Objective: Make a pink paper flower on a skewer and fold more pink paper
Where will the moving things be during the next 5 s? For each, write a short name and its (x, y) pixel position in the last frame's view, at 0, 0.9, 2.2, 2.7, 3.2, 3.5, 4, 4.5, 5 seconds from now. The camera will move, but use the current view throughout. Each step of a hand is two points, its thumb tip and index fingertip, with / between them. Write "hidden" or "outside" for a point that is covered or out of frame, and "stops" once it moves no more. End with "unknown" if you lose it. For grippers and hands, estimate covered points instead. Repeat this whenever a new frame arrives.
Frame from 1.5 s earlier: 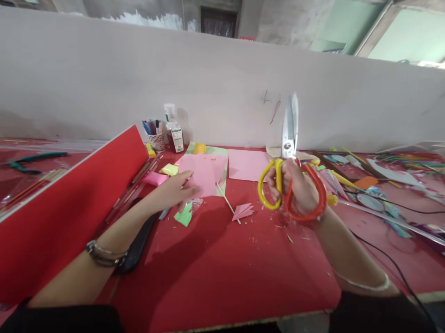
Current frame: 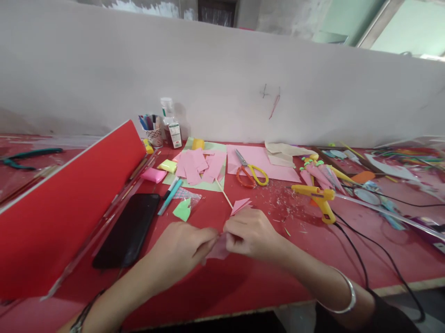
creased pink paper square: (218, 247) (217, 248) (211, 229) (210, 234) (217, 252) (218, 254) (228, 249) (224, 246) (224, 246)
left hand: (211, 236)/(203, 255) (212, 225)/(203, 240) (205, 209)/(219, 215) (211, 209)/(215, 222) (217, 221)/(203, 238) (222, 227)/(199, 236) (215, 274)/(223, 242) (214, 261)/(216, 263) (208, 251)/(199, 265)
right hand: (233, 231)/(233, 242) (220, 230)/(227, 241) (222, 222)/(222, 235) (216, 249)/(217, 207) (234, 264)/(227, 243) (231, 285)/(222, 256) (243, 254)/(233, 255) (244, 254)/(238, 261) (239, 242)/(245, 256)

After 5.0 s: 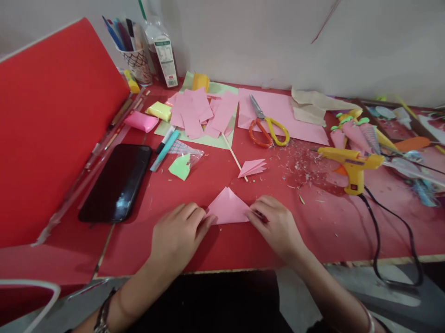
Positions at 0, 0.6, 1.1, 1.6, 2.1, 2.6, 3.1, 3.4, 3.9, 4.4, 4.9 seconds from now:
left hand: (210, 214)/(200, 224) (207, 209)/(197, 221) (208, 216)/(219, 205) (198, 224)/(223, 205) (193, 223)/(221, 202) (194, 225)/(221, 202) (196, 225)/(221, 203) (202, 229)/(223, 202) (166, 213)/(178, 187) (101, 195)/(95, 168) (104, 194)/(99, 171)
right hand: (247, 208)/(251, 220) (245, 201)/(254, 217) (245, 201)/(252, 216) (245, 202)/(250, 211) (199, 266)/(198, 230) (229, 241)/(224, 225) (266, 234)/(255, 219) (270, 230)/(261, 217) (244, 225)/(234, 210) (243, 223)/(233, 208) (239, 218)/(232, 196)

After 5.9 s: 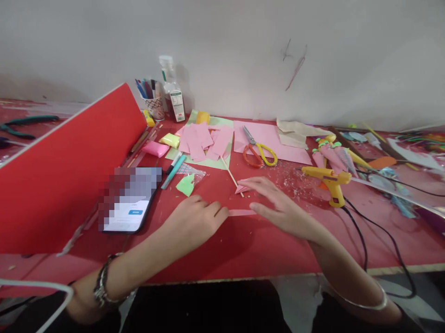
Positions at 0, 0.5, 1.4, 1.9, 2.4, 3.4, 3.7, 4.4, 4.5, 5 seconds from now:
creased pink paper square: (238, 213) (229, 245) (228, 223) (217, 219) (218, 250) (219, 240) (242, 226) (250, 218) stops
left hand: (214, 213)/(218, 218) (217, 226)/(214, 238) (127, 223)/(136, 209) (160, 230)/(166, 209) (209, 224)/(208, 240) (214, 223)/(206, 243) (189, 217)/(188, 230) (116, 178)/(134, 179) (116, 178)/(134, 183) (118, 177)/(134, 179)
right hand: (247, 208)/(236, 188) (239, 222)/(242, 234) (248, 216)/(247, 225) (237, 217)/(238, 225) (222, 228)/(232, 239) (224, 223)/(224, 235) (254, 210)/(254, 224) (261, 206)/(258, 216) stops

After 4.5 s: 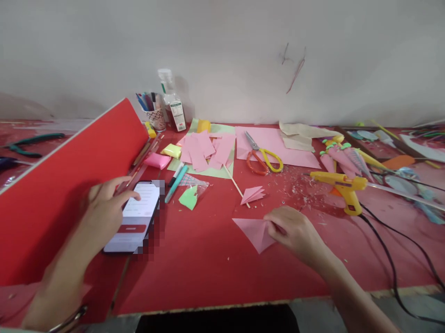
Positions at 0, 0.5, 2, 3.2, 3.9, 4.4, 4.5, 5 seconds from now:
creased pink paper square: (257, 232) (259, 233) (239, 243) (236, 240) (231, 251) (235, 197) (232, 195) (222, 215)
left hand: (118, 196)/(136, 198) (120, 194)/(136, 194) (191, 221)/(199, 211) (213, 235)/(202, 256) (217, 227)/(213, 240) (186, 195)/(190, 199) (203, 202)/(210, 192) (226, 215)/(225, 200)
right hand: (269, 220)/(266, 229) (270, 220)/(266, 229) (249, 225)/(251, 239) (254, 219)/(251, 221) (231, 233)/(243, 246) (248, 192)/(252, 204) (246, 193)/(248, 205) (228, 234)/(223, 215)

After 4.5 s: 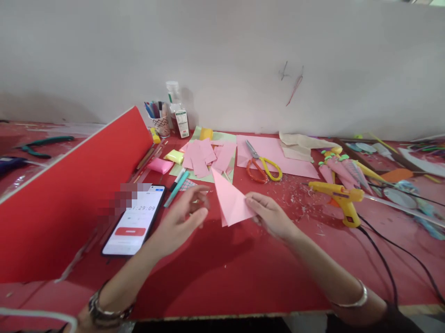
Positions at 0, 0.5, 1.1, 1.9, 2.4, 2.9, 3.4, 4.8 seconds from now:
creased pink paper square: (231, 202) (221, 220) (215, 217) (229, 216) (222, 212) (221, 208) (224, 204) (227, 224)
left hand: (202, 207)/(210, 198) (224, 221)/(223, 207) (229, 225)/(224, 207) (206, 206)/(203, 226) (200, 197)/(206, 206) (219, 217)/(215, 223) (221, 214)/(222, 225) (225, 230)/(229, 234)
right hand: (244, 200)/(246, 212) (225, 239)/(222, 221) (218, 256)/(218, 216) (251, 205)/(243, 189) (242, 217)/(237, 213) (237, 212)/(242, 223) (229, 219)/(232, 224) (227, 224)/(232, 241)

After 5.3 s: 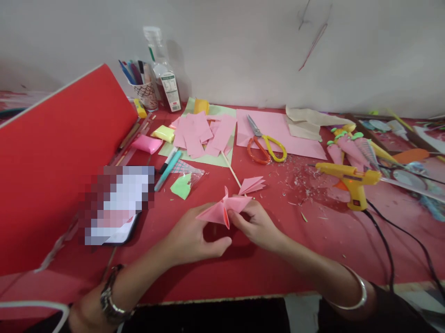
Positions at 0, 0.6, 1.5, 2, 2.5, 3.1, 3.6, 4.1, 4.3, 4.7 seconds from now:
creased pink paper square: (225, 210) (221, 214) (218, 208) (222, 211) (230, 212) (231, 218) (222, 204) (223, 205) (221, 203) (227, 211)
left hand: (225, 232)/(230, 228) (220, 223)/(220, 234) (220, 210)/(221, 227) (223, 211)/(204, 239) (223, 214)/(211, 239) (227, 217)/(213, 242) (220, 203)/(217, 231) (217, 202)/(216, 227) (215, 202)/(214, 224) (219, 211)/(213, 236)
right hand: (227, 211)/(228, 225) (227, 216)/(227, 232) (228, 210)/(229, 204) (225, 211)/(230, 221) (227, 208)/(239, 219) (227, 210)/(236, 225) (237, 218)/(225, 194) (231, 226)/(219, 205) (230, 222)/(220, 204) (231, 211)/(228, 211)

